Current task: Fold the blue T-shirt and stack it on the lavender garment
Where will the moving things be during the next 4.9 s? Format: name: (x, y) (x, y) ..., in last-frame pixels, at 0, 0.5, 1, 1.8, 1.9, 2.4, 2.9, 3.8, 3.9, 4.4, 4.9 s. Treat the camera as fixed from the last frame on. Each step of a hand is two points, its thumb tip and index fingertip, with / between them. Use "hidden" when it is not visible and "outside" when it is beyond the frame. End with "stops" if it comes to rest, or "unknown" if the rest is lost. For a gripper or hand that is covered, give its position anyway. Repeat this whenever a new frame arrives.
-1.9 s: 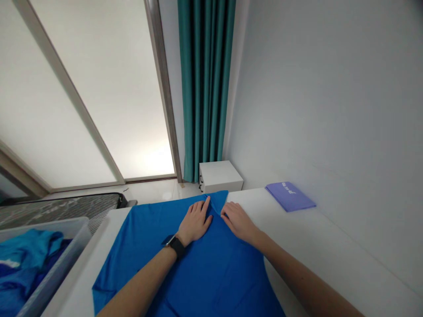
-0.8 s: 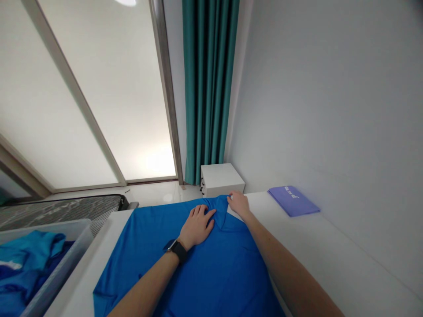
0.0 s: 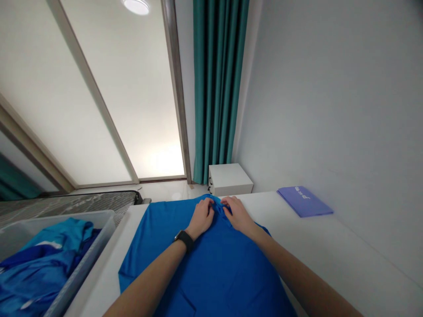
blue T-shirt: (208, 264) (209, 264) (208, 263) (207, 271) (207, 271) (203, 271) (208, 265) (202, 268) (202, 269) (202, 269) (206, 274)
left hand: (211, 209)/(215, 203) (215, 207)/(217, 207) (183, 199)/(185, 197) (162, 219)/(166, 216) (161, 227)/(169, 220) (145, 230)/(150, 226) (146, 232)/(152, 230) (152, 232)/(154, 220) (153, 231)/(156, 223) (146, 229)/(150, 225) (149, 232)/(151, 227)
right hand: (226, 206)/(220, 204) (227, 211)/(222, 213) (246, 216)/(241, 215) (249, 220)/(243, 215) (249, 220)/(243, 215) (227, 224)/(222, 223) (160, 219)/(167, 205) (163, 222)/(157, 225) (162, 224)/(157, 226) (167, 225)/(160, 227) (238, 220)/(233, 222)

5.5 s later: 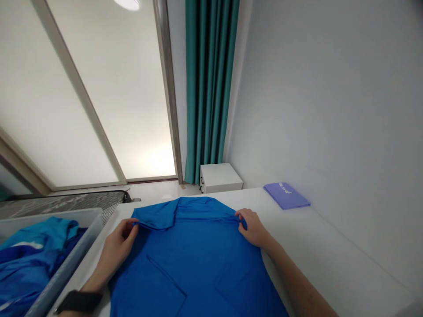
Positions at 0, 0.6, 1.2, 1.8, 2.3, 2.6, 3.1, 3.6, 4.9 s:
blue T-shirt: (195, 262) (195, 263) (198, 262) (194, 246) (194, 239) (194, 237) (195, 235) (194, 235) (195, 244)
left hand: (139, 226)/(138, 223) (138, 225)/(138, 222) (138, 224)/(139, 222) (132, 196)/(131, 195) (135, 178)/(136, 178) (137, 179)/(137, 179) (139, 176)/(140, 177) (144, 168)/(146, 169) (139, 180)/(137, 185)
right hand: (243, 223)/(235, 218) (240, 214)/(237, 211) (237, 215)/(236, 214) (235, 185)/(236, 184) (235, 172)/(235, 170) stops

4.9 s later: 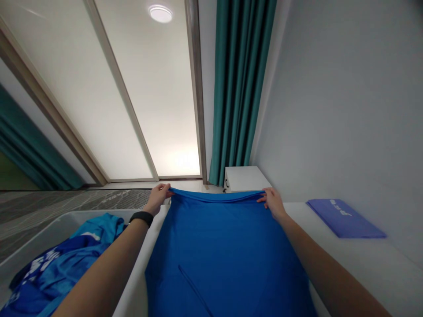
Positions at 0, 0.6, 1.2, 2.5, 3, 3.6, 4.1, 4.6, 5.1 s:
blue T-shirt: (225, 259) (225, 271) (225, 258) (229, 264) (228, 263) (226, 256) stops
left hand: (171, 184)/(169, 188) (167, 218)/(162, 215) (171, 186)/(172, 185) (170, 195)/(171, 196) (177, 206)/(178, 207) (170, 212)/(170, 213) (169, 215)/(171, 213) (171, 214)/(171, 216) (173, 214)/(175, 211)
right hand: (264, 188)/(262, 190) (276, 219)/(273, 213) (267, 187)/(264, 183) (270, 202)/(268, 206) (184, 211)/(182, 202) (185, 188)/(183, 190) (189, 183)/(186, 185) (201, 189)/(199, 191) (206, 197)/(203, 197)

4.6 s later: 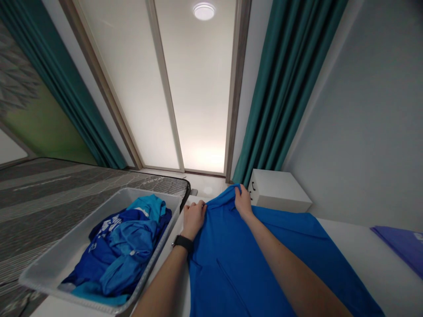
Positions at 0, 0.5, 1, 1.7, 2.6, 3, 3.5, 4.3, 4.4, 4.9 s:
left hand: (206, 206)/(205, 207) (208, 206)/(209, 204) (222, 203)/(222, 203) (216, 198)/(214, 199) (213, 196)/(214, 196) (211, 199)/(211, 201) (221, 193)/(221, 189) (215, 189)/(214, 188) (214, 190)/(213, 189) (212, 196)/(210, 194)
right hand: (237, 187)/(234, 188) (242, 196)/(239, 195) (244, 194)/(241, 194) (238, 189)/(234, 192) (229, 190)/(224, 190) (228, 191)/(224, 191) (226, 191)/(223, 193) (247, 202)/(239, 196) (256, 203)/(249, 199) (310, 224)/(299, 217)

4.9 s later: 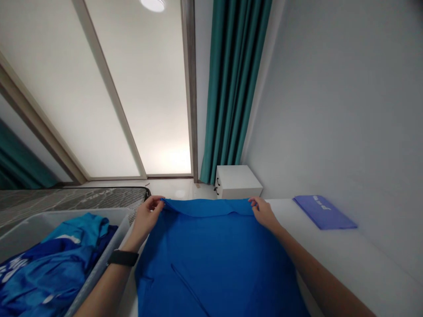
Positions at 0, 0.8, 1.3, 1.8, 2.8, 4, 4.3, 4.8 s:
blue T-shirt: (217, 262) (217, 261) (218, 259) (220, 254) (219, 268) (220, 271) (219, 272) (216, 270)
left hand: (165, 202)/(164, 199) (167, 201)/(165, 202) (169, 184)/(167, 186) (165, 180)/(163, 180) (152, 223)/(152, 221) (153, 226)/(152, 226) stops
right hand: (255, 207)/(248, 203) (260, 206)/(262, 208) (258, 185)/(258, 182) (259, 182)/(258, 180) (271, 218)/(268, 216) (273, 220)/(269, 216) (277, 216)/(273, 214) (276, 222)/(272, 219)

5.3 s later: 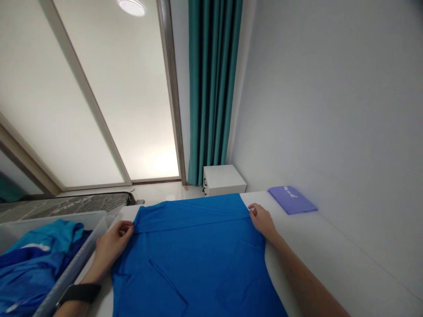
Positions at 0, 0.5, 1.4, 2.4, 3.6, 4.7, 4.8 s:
blue T-shirt: (195, 262) (198, 261) (199, 244) (198, 243) (198, 243) (197, 256) (197, 256)
left hand: (132, 226)/(131, 226) (154, 219)/(153, 214) (237, 195)/(239, 197) (235, 194)/(238, 196) (238, 195)/(241, 193) (228, 221)/(227, 217) (228, 220)/(226, 218)
right hand: (252, 212)/(248, 210) (250, 211)/(247, 209) (250, 211)/(250, 215) (249, 212)/(249, 216) (253, 214)/(251, 214) (252, 212)/(254, 218) (250, 213)/(253, 218)

